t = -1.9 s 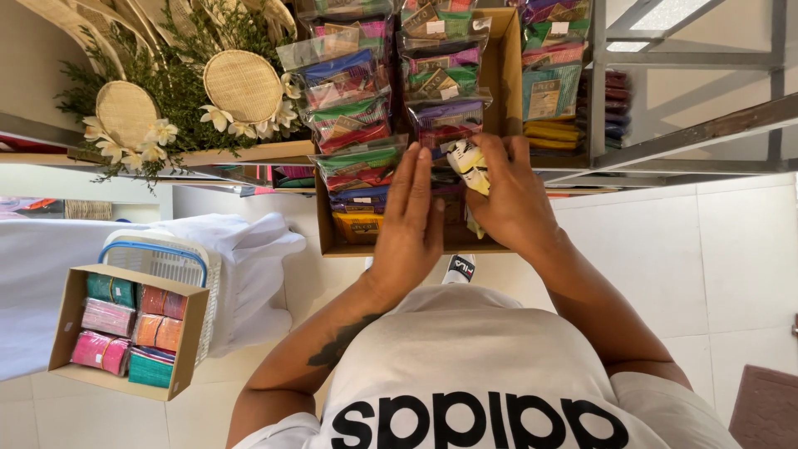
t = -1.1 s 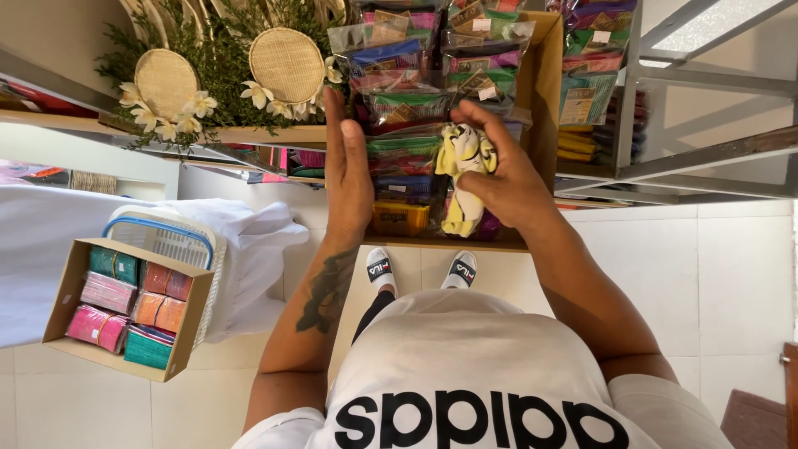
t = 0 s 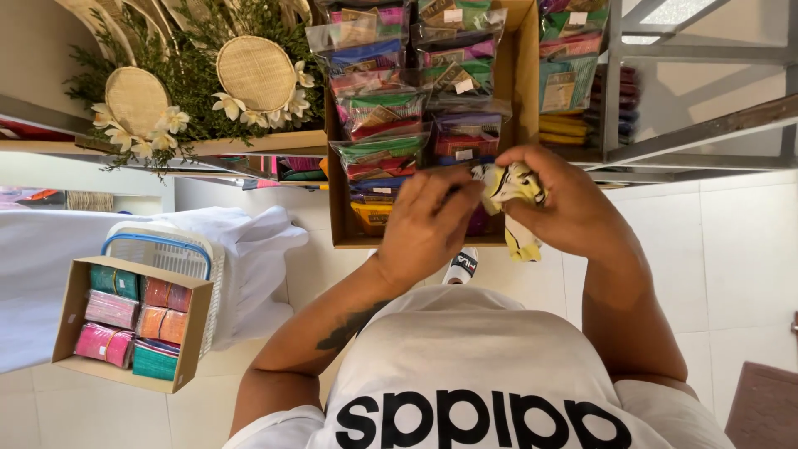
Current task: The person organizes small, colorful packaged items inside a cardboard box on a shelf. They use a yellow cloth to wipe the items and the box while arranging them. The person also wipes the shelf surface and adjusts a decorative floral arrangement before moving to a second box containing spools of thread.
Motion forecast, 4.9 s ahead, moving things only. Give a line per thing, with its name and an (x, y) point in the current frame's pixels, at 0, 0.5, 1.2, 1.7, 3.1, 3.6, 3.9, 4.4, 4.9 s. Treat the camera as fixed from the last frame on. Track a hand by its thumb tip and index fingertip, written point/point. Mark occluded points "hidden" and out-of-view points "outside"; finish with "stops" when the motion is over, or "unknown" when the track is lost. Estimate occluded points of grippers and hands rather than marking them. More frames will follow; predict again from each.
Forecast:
yellow cloth with black stripes: (514, 200) (477, 169) (599, 147) (588, 119) (581, 198) (630, 206) (652, 176) (617, 95) (588, 147)
pouch pack with teal end: (570, 50) (570, 50) (570, 50) (580, 37) (585, 96) (611, 106) (550, 100) (514, 121) (510, 146)
left hand: (476, 202)/(486, 188) (477, 174)/(472, 118) (587, 140)/(572, 100) (611, 91)/(569, 64) (641, 140)/(574, 94) (616, 131)/(562, 53) (543, 123)/(550, 90) (508, 152)/(511, 110) (490, 177)/(501, 133)
right hand: (513, 213)/(502, 164) (514, 196)/(511, 149) (586, 112)/(604, 99) (581, 91)/(624, 41) (590, 152)/(599, 134) (609, 171)/(627, 137) (655, 149)/(687, 121) (617, 113)/(629, 64) (561, 166)/(566, 97)

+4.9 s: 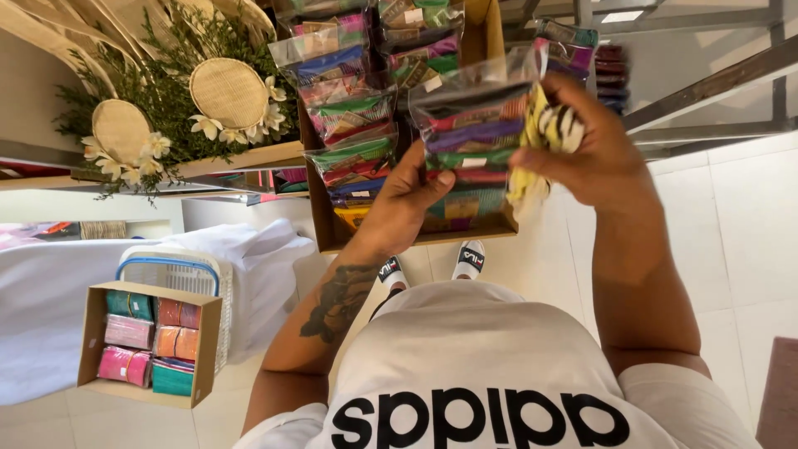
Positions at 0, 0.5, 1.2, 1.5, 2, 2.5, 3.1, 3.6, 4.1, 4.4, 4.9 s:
yellow cloth with black stripes: (542, 143) (510, 184) (498, 225) (497, 244) (501, 244) (507, 165) (516, 123) (566, 65) (593, 83) (612, 91) (541, 111)
pouch pack with teal end: (474, 147) (450, 160) (442, 147) (447, 129) (447, 152) (452, 153) (450, 135) stops
pouch pack with magenta end: (567, 56) (567, 56) (567, 56) (567, 56) (567, 56) (567, 56) (567, 56) (568, 47) (588, 52) (603, 56) (510, 87)
left hand: (454, 181)/(459, 137) (451, 210)/(400, 134) (428, 213)/(439, 141) (424, 175)/(446, 126) (429, 216)/(443, 147) (459, 200)/(441, 131) (497, 179)/(520, 141) (551, 90)/(526, 63) (574, 113)/(549, 83) (601, 115)/(562, 80) (544, 168)/(512, 101)
right hand: (518, 164)/(514, 96) (469, 178)/(489, 153) (484, 216)/(475, 199) (473, 227)/(475, 219) (476, 227)/(485, 218) (482, 156)/(505, 114) (516, 148)/(521, 105) (543, 126)/(557, 87) (576, 126)/(608, 102) (595, 122)/(622, 76) (536, 145)/(541, 104)

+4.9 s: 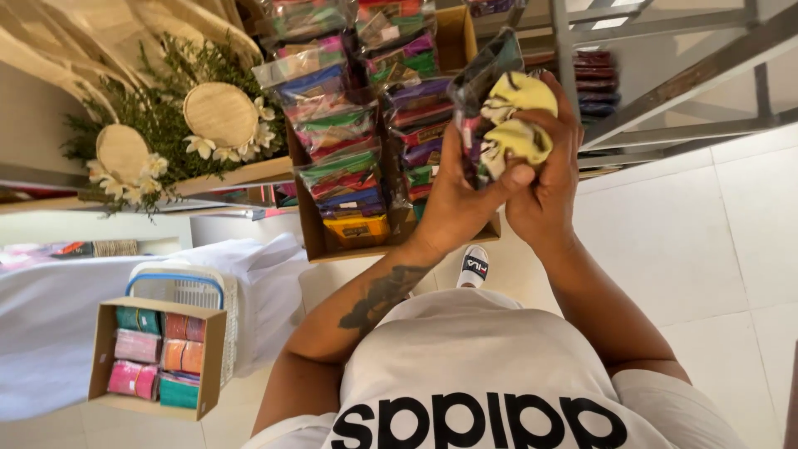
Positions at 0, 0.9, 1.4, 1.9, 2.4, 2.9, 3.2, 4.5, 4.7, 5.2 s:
yellow cloth with black stripes: (516, 122) (522, 166) (539, 178) (507, 185) (513, 164) (523, 217) (528, 226) (505, 83) (514, 79) (523, 58)
cardboard box of packaged pouches: (389, 135) (389, 135) (389, 135) (389, 135) (389, 135) (403, 166) (403, 176) (412, 169) stops
pouch pack with magenta end: (484, 100) (453, 152) (466, 163) (447, 173) (436, 192) (449, 216) (451, 228) (449, 243) stops
left hand: (524, 177)/(492, 112) (462, 191)/(447, 134) (409, 185)/(419, 125) (423, 214)/(430, 148) (445, 219)/(420, 153) (450, 247)/(436, 173) (446, 248)/(437, 180) (411, 136)/(407, 80) (419, 61)/(412, 7) (367, 47)/outside
right hand: (512, 155)/(518, 115) (493, 155)/(509, 152) (506, 165)/(521, 164) (480, 178)/(490, 166) (488, 156)/(503, 125) (495, 210)/(514, 173) (502, 222)/(513, 190) (465, 71)/outside (482, 63)/(463, 25) (504, 11)/outside

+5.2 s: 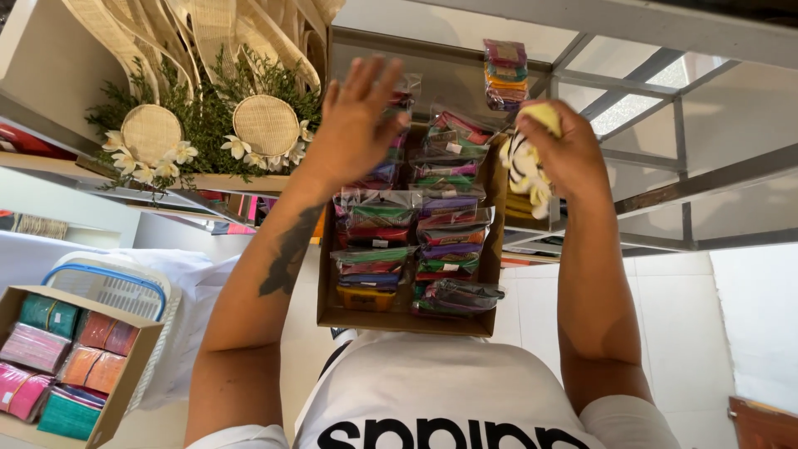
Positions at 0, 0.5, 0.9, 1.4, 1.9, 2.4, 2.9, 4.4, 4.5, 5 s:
yellow cloth with black stripes: (529, 160) (429, 176) (536, 260) (522, 313) (511, 330) (466, 255) (400, 219) (580, 210) (571, 212) (545, 237)
cardboard box of packaged pouches: (414, 227) (414, 227) (414, 227) (414, 227) (414, 227) (414, 227) (412, 206) (421, 200) (420, 186) (420, 186)
pouch pack with magenta end: (456, 297) (456, 297) (456, 297) (463, 327) (459, 305) (467, 250) stops
pouch pack with green and yellow ends: (370, 277) (370, 277) (370, 277) (385, 312) (383, 310) (376, 276) (370, 259) (393, 230) stops
left hand: (406, 117)/(399, 60) (393, 144)/(391, 107) (305, 271)/(338, 236) (341, 318)/(348, 297) (355, 317)/(367, 285) (371, 283)/(352, 236) (362, 243)/(348, 192) (410, 264)/(341, 214) (426, 266)/(372, 224) (530, 268)/(569, 225)
right hand: (522, 121)/(521, 109) (451, 181)/(427, 152) (534, 268)/(507, 232) (507, 318)/(505, 281) (504, 319)/(491, 296) (484, 283)/(502, 248) (415, 253)/(401, 232) (602, 236)/(618, 225) (591, 244)/(609, 234) (577, 272)/(572, 251)

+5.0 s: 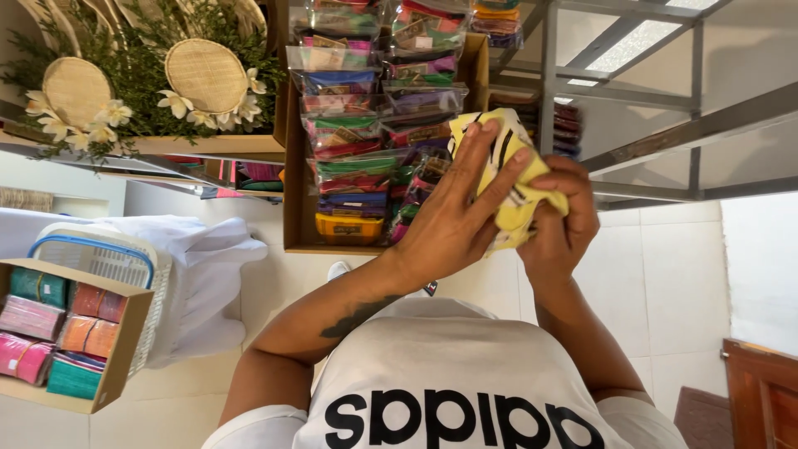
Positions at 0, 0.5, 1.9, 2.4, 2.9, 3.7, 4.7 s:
yellow cloth with black stripes: (505, 175) (537, 105) (503, 46) (517, 34) (518, 50) (559, 164) (588, 156)
pouch pack with red and orange ends: (496, 20) (496, 20) (496, 20) (496, 20) (542, 29) (553, 95) (505, 111)
left hand: (493, 210)/(525, 157) (538, 135)/(569, 55) (545, 84)/(568, 31) (542, 86)/(562, 36) (543, 94)/(569, 43) (609, 78)/(580, 43) (538, 131)/(514, 21)
right hand: (541, 211)/(534, 188) (590, 95)/(581, 92) (518, 54)/(511, 38) (534, 36)/(519, 42) (551, 66)/(537, 61) (584, 159)/(579, 144) (588, 143)/(596, 102)

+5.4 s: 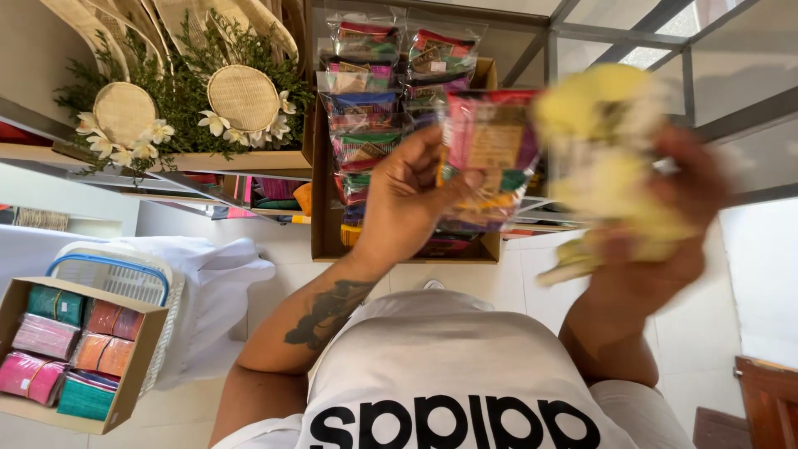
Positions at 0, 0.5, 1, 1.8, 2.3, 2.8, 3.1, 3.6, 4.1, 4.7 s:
yellow cloth with black stripes: (605, 162) (579, 240) (553, 275) (517, 268) (497, 265) (492, 266) (464, 260) (488, 239) (499, 234) (462, 269)
pouch pack with red and orange ends: (489, 156) (523, 181) (527, 228) (471, 229) (450, 227) (444, 229) (423, 223) (423, 228) (423, 228) (418, 224)
left hand: (475, 187)/(466, 128) (478, 215)/(480, 161) (428, 207)/(456, 162) (404, 208)/(418, 183) (389, 205)/(372, 160) (383, 206)/(356, 154) (379, 207)/(357, 153) (358, 201)/(328, 154) (362, 199)/(308, 152) (365, 206)/(305, 155)
right hand: (610, 215)/(640, 183) (560, 223)/(568, 130) (538, 250)/(543, 254) (487, 242)/(492, 224) (474, 228)/(472, 219) (467, 235)/(463, 218) (445, 224)/(446, 213) (462, 205)/(477, 181) (486, 203)/(498, 186) (432, 228)/(429, 210)

